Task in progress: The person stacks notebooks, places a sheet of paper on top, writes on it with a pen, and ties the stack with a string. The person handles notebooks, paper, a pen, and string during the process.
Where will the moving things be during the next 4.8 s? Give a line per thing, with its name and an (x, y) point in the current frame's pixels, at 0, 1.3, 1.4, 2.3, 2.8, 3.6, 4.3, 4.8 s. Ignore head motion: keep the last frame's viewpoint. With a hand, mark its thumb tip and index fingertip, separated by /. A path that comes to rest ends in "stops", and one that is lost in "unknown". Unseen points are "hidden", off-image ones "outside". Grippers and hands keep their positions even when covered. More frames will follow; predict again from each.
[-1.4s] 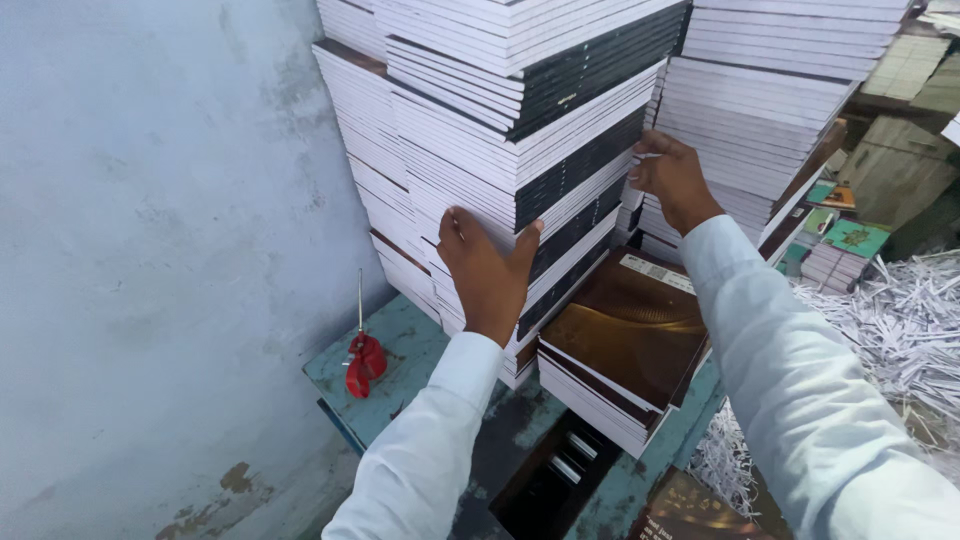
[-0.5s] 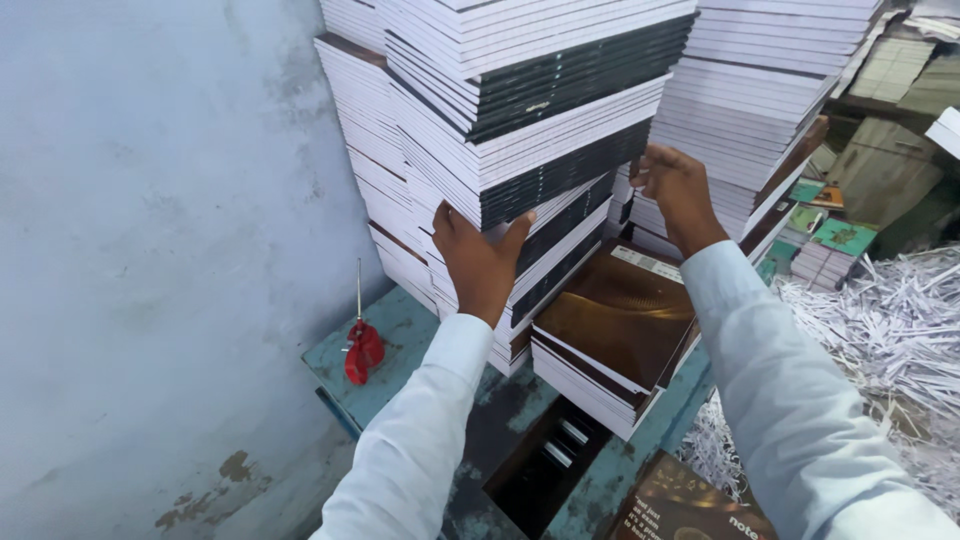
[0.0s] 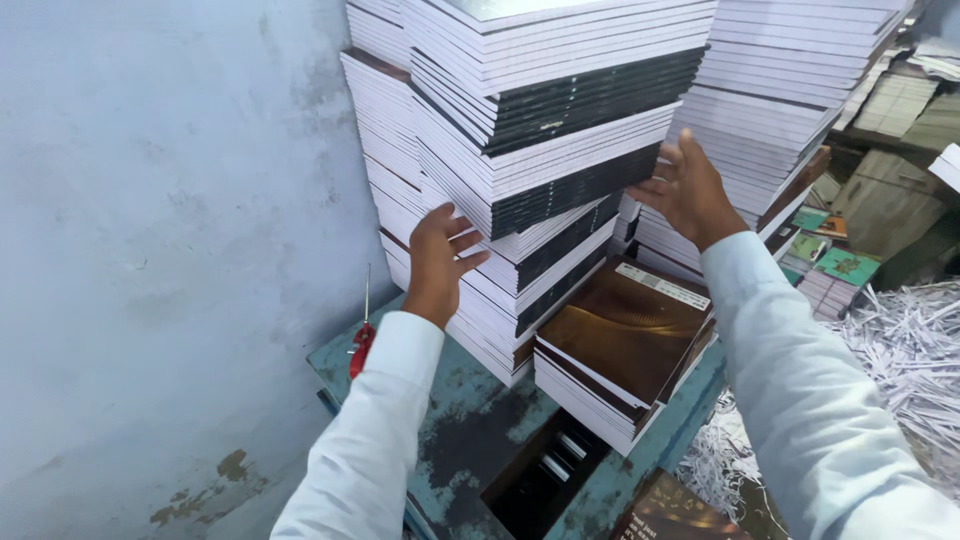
stack of dark galaxy-cover notebooks: (547, 105) (553, 119) (552, 122) (571, 142) (559, 153) (566, 185) (441, 321) outside
left hand: (445, 209)/(453, 207) (423, 170)/(466, 194) (421, 170)/(465, 194) (405, 146)/(455, 152) (391, 152)/(444, 157) (384, 206)/(425, 200) (232, 442)/(261, 385) outside
right hand: (687, 136)/(645, 149) (652, 181)/(636, 194) (653, 182)/(637, 188) (650, 211)/(654, 201) (656, 236)/(662, 212) (664, 230)/(648, 227) (553, 345)/(534, 339) outside/(499, 526)

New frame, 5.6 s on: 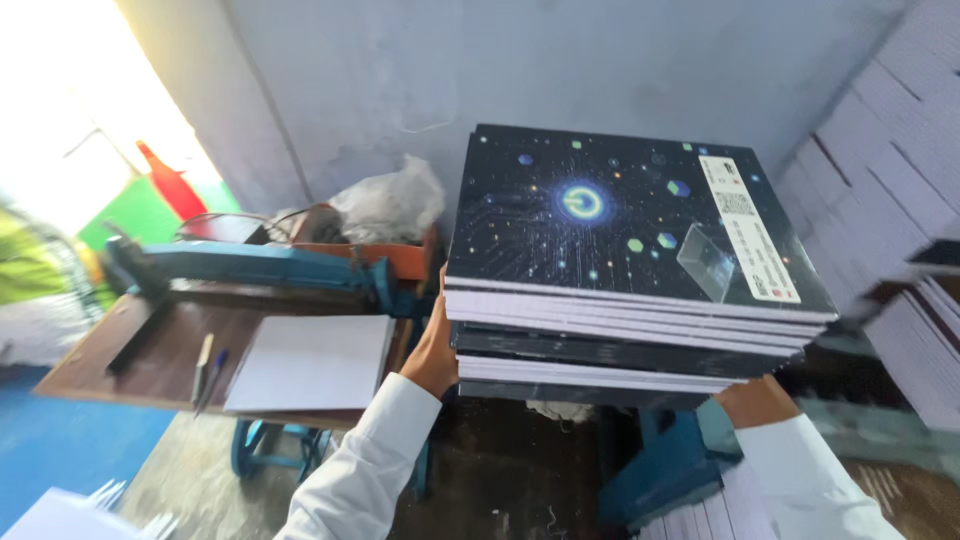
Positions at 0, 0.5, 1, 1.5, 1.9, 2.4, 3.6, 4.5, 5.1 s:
stack of dark galaxy-cover notebooks: (622, 255) (507, 322) (350, 425) outside outside outside outside outside outside
left hand: (498, 347)/(462, 273) (385, 503)/(329, 435) outside outside outside outside outside outside outside
right hand: (709, 298)/(687, 293) (609, 335)/(590, 335) (467, 386)/(454, 392) (381, 486)/(376, 492) outside outside outside outside outside

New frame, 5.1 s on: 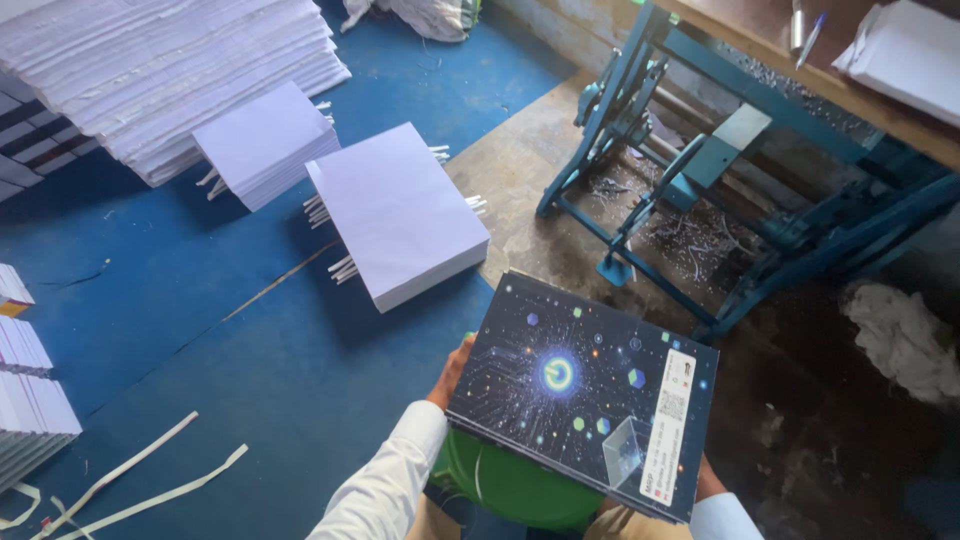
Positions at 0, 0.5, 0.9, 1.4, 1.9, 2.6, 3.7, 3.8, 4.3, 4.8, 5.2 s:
stack of dark galaxy-cover notebooks: (583, 390) (587, 410) (583, 411) (579, 400) (593, 406) (589, 405) (592, 410) (589, 413) (590, 405) (564, 379) (564, 379)
left hand: (471, 336)/(496, 342) (476, 339)/(494, 330) (499, 352)/(508, 348) (505, 296)/(509, 328) (547, 304)/(521, 337) (531, 307)/(522, 333) (504, 354)/(505, 381) (494, 349)/(505, 377) (425, 387)/(430, 394) (476, 414)/(416, 428) (576, 415)/(543, 396)
right hand: (668, 415)/(654, 427) (663, 407)/(648, 421) (684, 400)/(654, 410) (771, 365)/(678, 394) (776, 347)/(677, 398) (785, 339)/(679, 406) (793, 428)/(666, 447) (786, 430)/(659, 456) (782, 415)/(680, 455) (754, 362)/(728, 357) (824, 343)/(761, 338)

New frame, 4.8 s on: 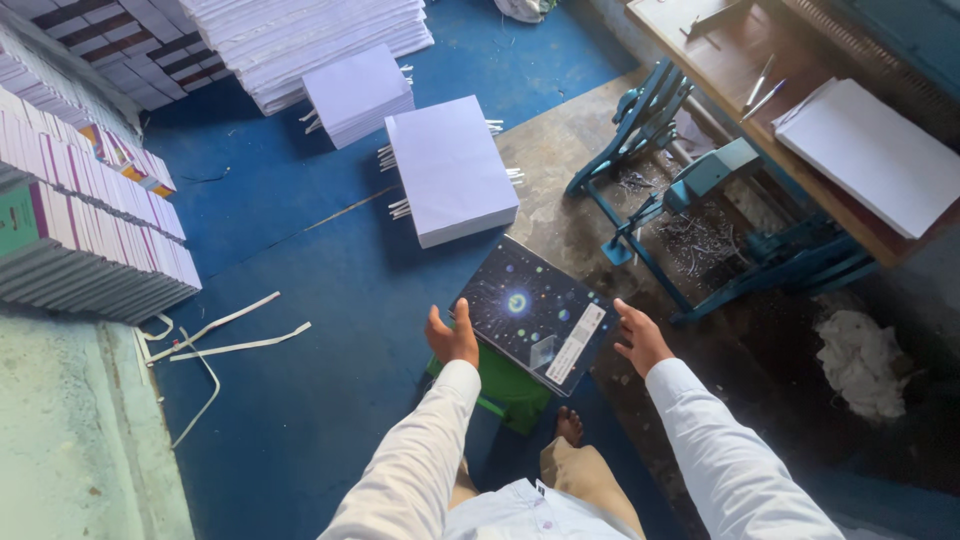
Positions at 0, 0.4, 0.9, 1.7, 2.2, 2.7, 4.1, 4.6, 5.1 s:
left hand: (464, 300)/(431, 304) (508, 302)/(496, 292) (605, 290)/(597, 275) (943, 442)/(938, 426) outside outside outside outside outside
right hand: (621, 303)/(624, 307) (644, 293)/(636, 295) (742, 305)/(717, 304) outside outside outside unknown

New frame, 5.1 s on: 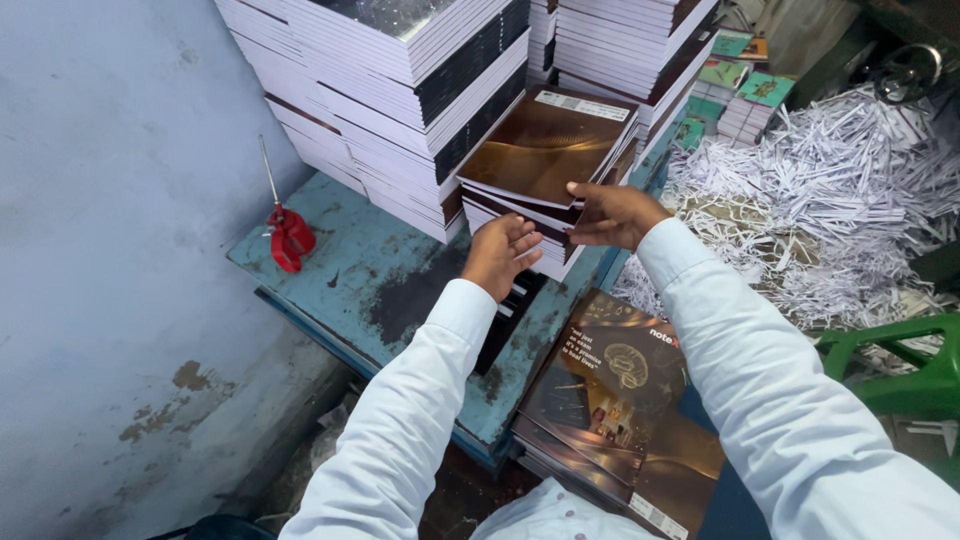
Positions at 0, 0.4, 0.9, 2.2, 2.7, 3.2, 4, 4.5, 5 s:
bunch of brown-gold notebooks: (549, 145) (550, 150) (562, 154) (599, 167) (599, 125) (578, 129) (582, 128) (579, 135) (562, 158)
left hand: (513, 218)/(523, 218) (523, 218)/(534, 221) (524, 214)/(530, 220) (552, 206)/(538, 188) (542, 171)/(522, 134) (556, 136)/(506, 104) (558, 138)/(528, 125) (556, 148)/(529, 137) (538, 182)/(512, 161)
right hand: (571, 188)/(571, 205) (575, 187)/(575, 201) (596, 187)/(607, 195) (653, 205)/(649, 189) (633, 169)/(642, 129) (635, 164)/(633, 114) (620, 154)/(629, 116) (616, 159)/(630, 115) (599, 187)/(612, 145)

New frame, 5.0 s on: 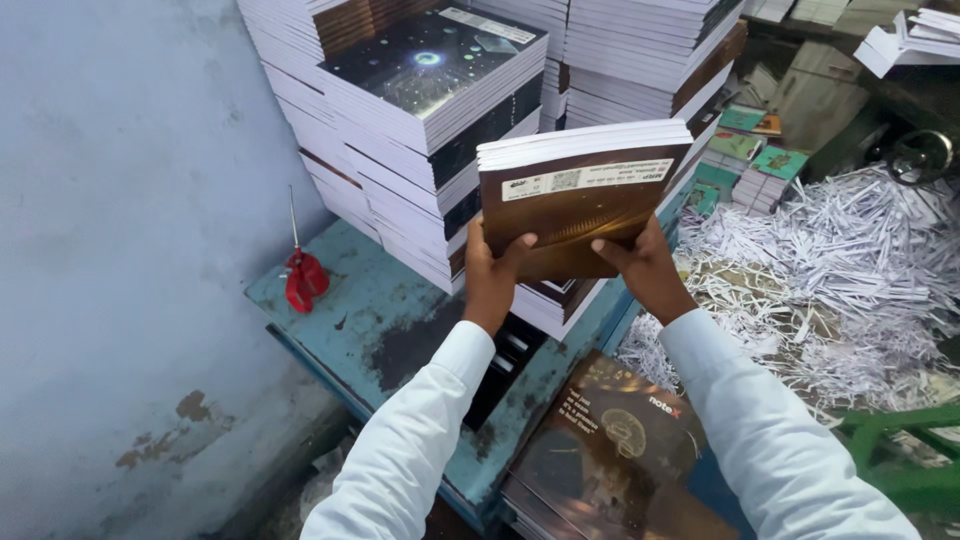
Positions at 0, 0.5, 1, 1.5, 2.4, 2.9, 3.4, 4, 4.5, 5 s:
bunch of brown-gold notebooks: (578, 207) (534, 248) (518, 376) outside outside hidden hidden hidden hidden hidden
left hand: (530, 237)/(508, 213) (491, 291)/(468, 275) (481, 410)/(445, 379) outside outside unknown
right hand: (596, 244)/(613, 205) (564, 285)/(573, 235) (576, 394)/(559, 347) (586, 530)/(546, 500) outside outside unknown

